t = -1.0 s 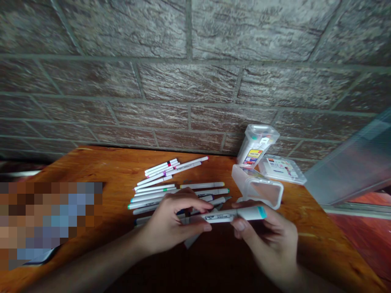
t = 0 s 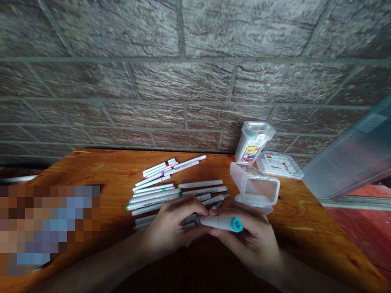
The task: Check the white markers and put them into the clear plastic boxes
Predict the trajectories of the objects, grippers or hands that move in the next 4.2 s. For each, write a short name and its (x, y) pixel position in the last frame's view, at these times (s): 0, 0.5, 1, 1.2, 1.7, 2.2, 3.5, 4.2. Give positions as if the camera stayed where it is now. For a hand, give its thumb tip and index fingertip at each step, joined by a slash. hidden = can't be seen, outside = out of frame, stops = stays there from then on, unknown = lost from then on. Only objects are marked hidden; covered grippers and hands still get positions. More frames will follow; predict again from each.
white marker with teal ends: (214, 222) (212, 214) (220, 207) (212, 214) (196, 241) (202, 247) (214, 233) (208, 227)
left hand: (213, 230)/(210, 219) (209, 225)/(215, 219) (199, 217)/(204, 205) (196, 216)/(192, 207) (209, 270)/(202, 236) (210, 273)/(216, 240) (208, 221)/(213, 215) (209, 223)/(206, 222)
right hand: (212, 229)/(209, 220) (214, 228)/(212, 228) (225, 204)/(221, 202) (223, 217)/(219, 210) (199, 238)/(190, 231) (204, 235)/(196, 227) (214, 239)/(210, 226) (207, 242)/(199, 221)

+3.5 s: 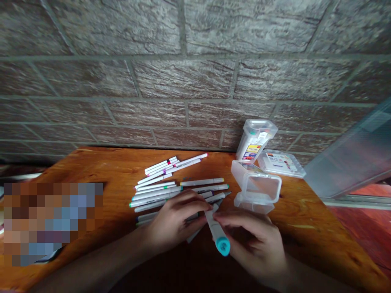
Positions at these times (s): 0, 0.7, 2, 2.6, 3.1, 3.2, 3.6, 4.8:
white marker with teal ends: (215, 229) (209, 223) (225, 208) (215, 203) (216, 198) (218, 198) (217, 202) (214, 204)
left hand: (210, 218)/(214, 212) (211, 219)/(207, 218) (207, 216)/(210, 205) (183, 188)/(193, 192) (184, 191)/(190, 191) (184, 192)/(189, 190) (188, 191)/(193, 185) (186, 197)/(190, 193)
right hand: (216, 235)/(212, 222) (209, 238)/(201, 217) (235, 204)/(235, 203) (236, 196)/(232, 200) (239, 202)/(235, 195) (240, 201)/(235, 195) (234, 216)/(231, 206) (232, 217)/(227, 209)

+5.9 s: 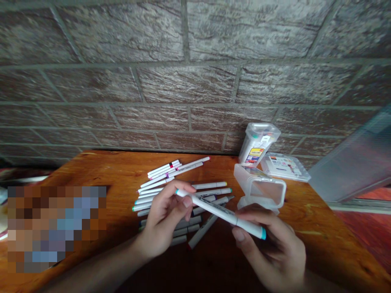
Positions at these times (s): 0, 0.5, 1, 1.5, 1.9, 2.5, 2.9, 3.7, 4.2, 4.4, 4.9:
white marker with teal ends: (219, 212) (226, 210) (332, 240) (283, 214) (262, 209) (258, 203) (248, 203) (252, 197) stops
left hand: (190, 197)/(193, 195) (192, 186)/(199, 189) (220, 201)/(220, 189) (251, 218)/(248, 172) (256, 212)/(258, 174) (248, 211)/(253, 175) (236, 204)/(251, 175) (241, 206)/(250, 173) (221, 200)/(225, 170) (200, 182)/(198, 177) (194, 184)/(198, 185)
right hand: (238, 226)/(237, 220) (245, 229)/(244, 216) (373, 284)/(377, 264) (298, 232)/(290, 224) (272, 216)/(264, 212) (266, 205)/(259, 202) (250, 215)/(251, 196) (261, 207)/(255, 191) unknown

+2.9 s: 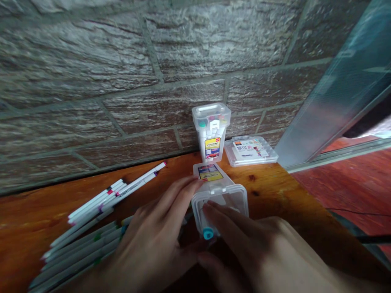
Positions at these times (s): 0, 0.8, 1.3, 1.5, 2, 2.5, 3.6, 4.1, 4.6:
white marker with yellow ends: (162, 205) (162, 205) (162, 205) (162, 205) (162, 205) (160, 201) (127, 267) (136, 263) (142, 271)
left hand: (193, 227)/(202, 181) (199, 228)/(201, 180) (164, 236)/(161, 188) (115, 225)/(121, 212) (131, 216)/(141, 213) (135, 214)/(144, 213) (71, 281)/(97, 257) (82, 278)/(102, 253) outside/(96, 288)
right hand: (205, 249)/(205, 216) (212, 241)/(207, 208) unknown

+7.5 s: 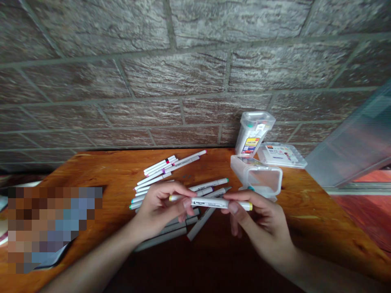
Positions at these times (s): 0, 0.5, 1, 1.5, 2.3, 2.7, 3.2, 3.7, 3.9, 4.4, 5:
right hand: (230, 202)/(224, 198) (229, 198)/(225, 196) (225, 202)/(223, 195) (228, 200)/(224, 201) (228, 200)/(224, 200) (224, 204)/(224, 199) (226, 203)/(224, 199) (229, 201)/(224, 202) (229, 200)/(225, 206) stops

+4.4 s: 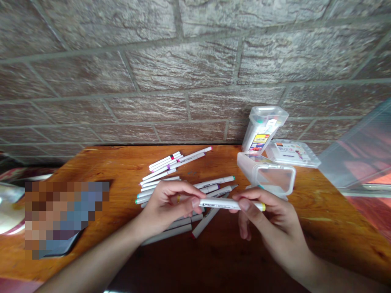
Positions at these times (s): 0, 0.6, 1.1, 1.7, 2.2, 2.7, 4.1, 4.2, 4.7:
white marker with yellow ends: (221, 203) (221, 204) (222, 205) (221, 201) (221, 199) (221, 201) (221, 196) (220, 196) (218, 194)
left hand: (201, 202)/(205, 199) (202, 202)/(206, 200) (202, 203)/(207, 200) (202, 199)/(206, 194) (197, 194)/(205, 190) (202, 200)/(206, 193) (191, 186)/(205, 186) (190, 186)/(205, 186) (186, 182)/(201, 182)
right hand: (239, 200)/(235, 205) (238, 199)/(234, 205) (238, 199)/(234, 205) (237, 200)/(234, 200) (240, 196)/(234, 196) (236, 200)/(234, 199) (249, 193)/(238, 193) (250, 192)/(237, 192) (255, 192)/(239, 189)

